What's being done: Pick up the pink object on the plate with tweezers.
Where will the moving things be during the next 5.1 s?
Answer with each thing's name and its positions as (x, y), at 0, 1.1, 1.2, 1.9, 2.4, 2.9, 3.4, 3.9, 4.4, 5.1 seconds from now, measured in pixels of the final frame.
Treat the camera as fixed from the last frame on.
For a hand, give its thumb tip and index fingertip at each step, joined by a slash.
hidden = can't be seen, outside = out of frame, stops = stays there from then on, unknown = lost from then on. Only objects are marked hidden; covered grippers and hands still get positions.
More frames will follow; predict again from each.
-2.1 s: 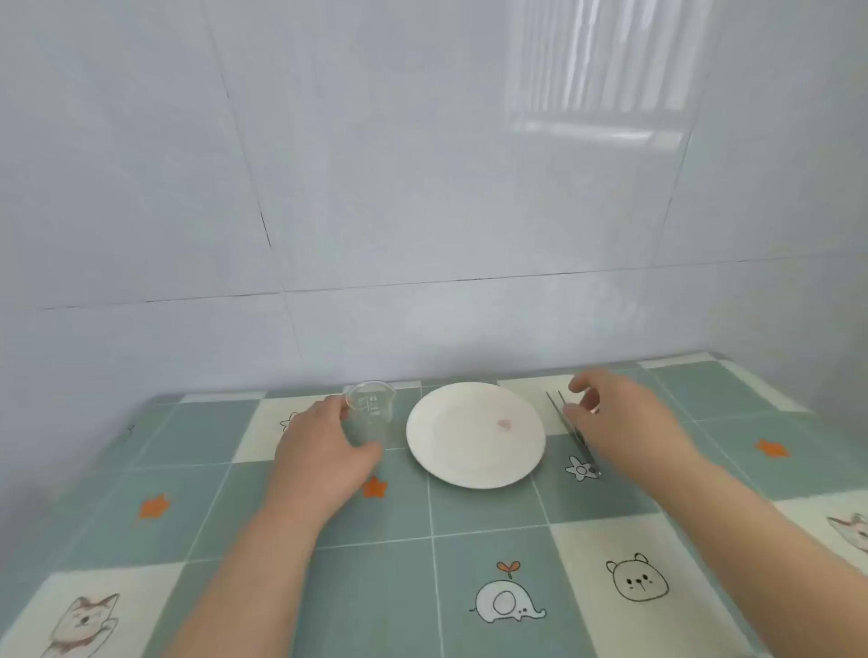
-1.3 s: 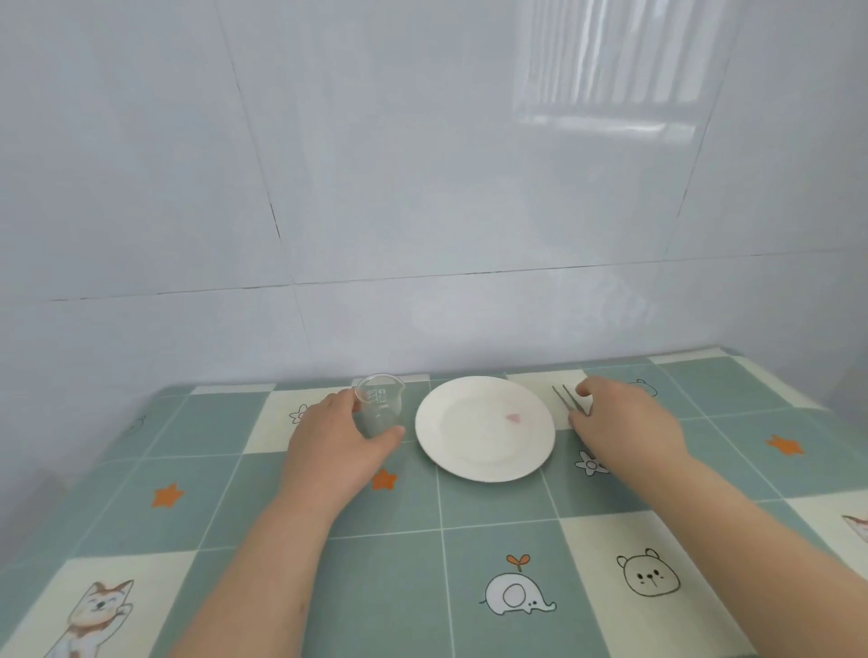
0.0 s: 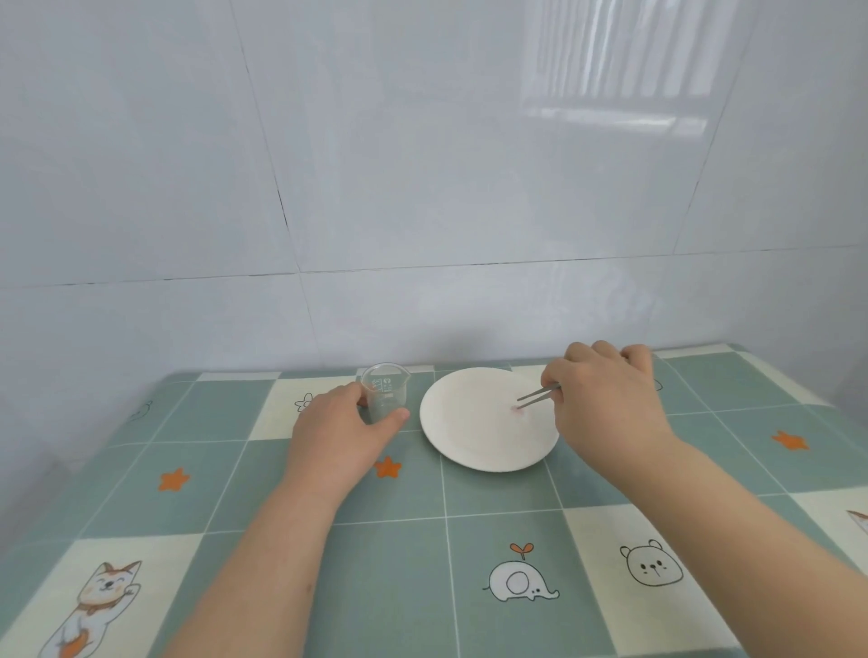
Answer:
metal tweezers: (545, 392) (544, 394) (544, 394) (539, 390) (536, 395) (539, 400) (538, 393) (530, 391) (519, 388) (520, 393)
right hand: (579, 399)/(559, 400) (593, 412)/(570, 410) (592, 411)/(569, 410) (594, 408)/(565, 405) (576, 412)/(560, 415) (567, 384)/(544, 391) (568, 400)/(542, 393) (578, 407)/(551, 406) (567, 384)/(538, 391) (553, 374)/(529, 380)

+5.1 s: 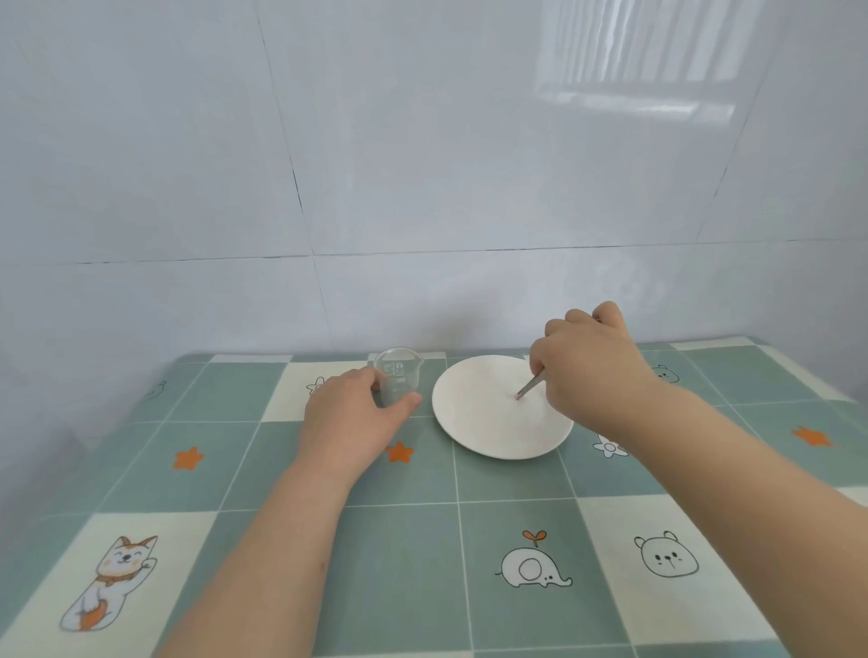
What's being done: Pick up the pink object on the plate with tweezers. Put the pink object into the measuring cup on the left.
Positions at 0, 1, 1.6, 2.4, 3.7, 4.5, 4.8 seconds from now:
metal tweezers: (534, 381) (532, 387) (540, 377) (484, 331) (402, 361) (399, 374) (399, 373)
small pink object: (517, 397) (517, 397) (524, 393) (459, 350) (388, 380) hidden hidden
right hand: (569, 363)/(543, 368) (570, 362)/(558, 373) (555, 356)/(548, 366) (500, 310)/(485, 323) (419, 331)/(403, 341) (414, 335)/(397, 349) (413, 337)/(397, 347)

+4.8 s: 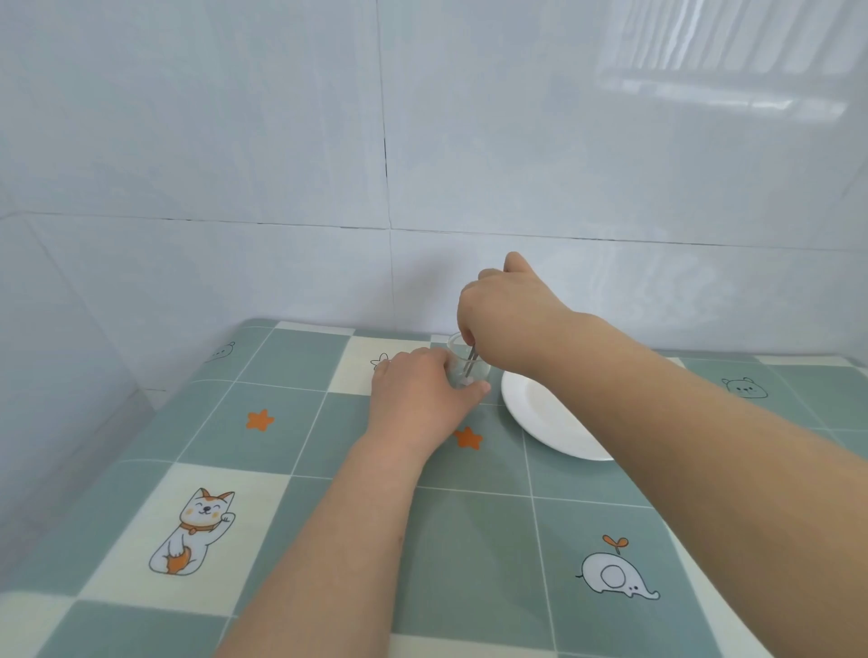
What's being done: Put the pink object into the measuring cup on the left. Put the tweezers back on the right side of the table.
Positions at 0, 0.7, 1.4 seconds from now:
metal tweezers: (472, 358) (509, 307) (676, 366)
right hand: (491, 322)/(471, 331) (529, 286)/(498, 290) (693, 374)/(675, 355)

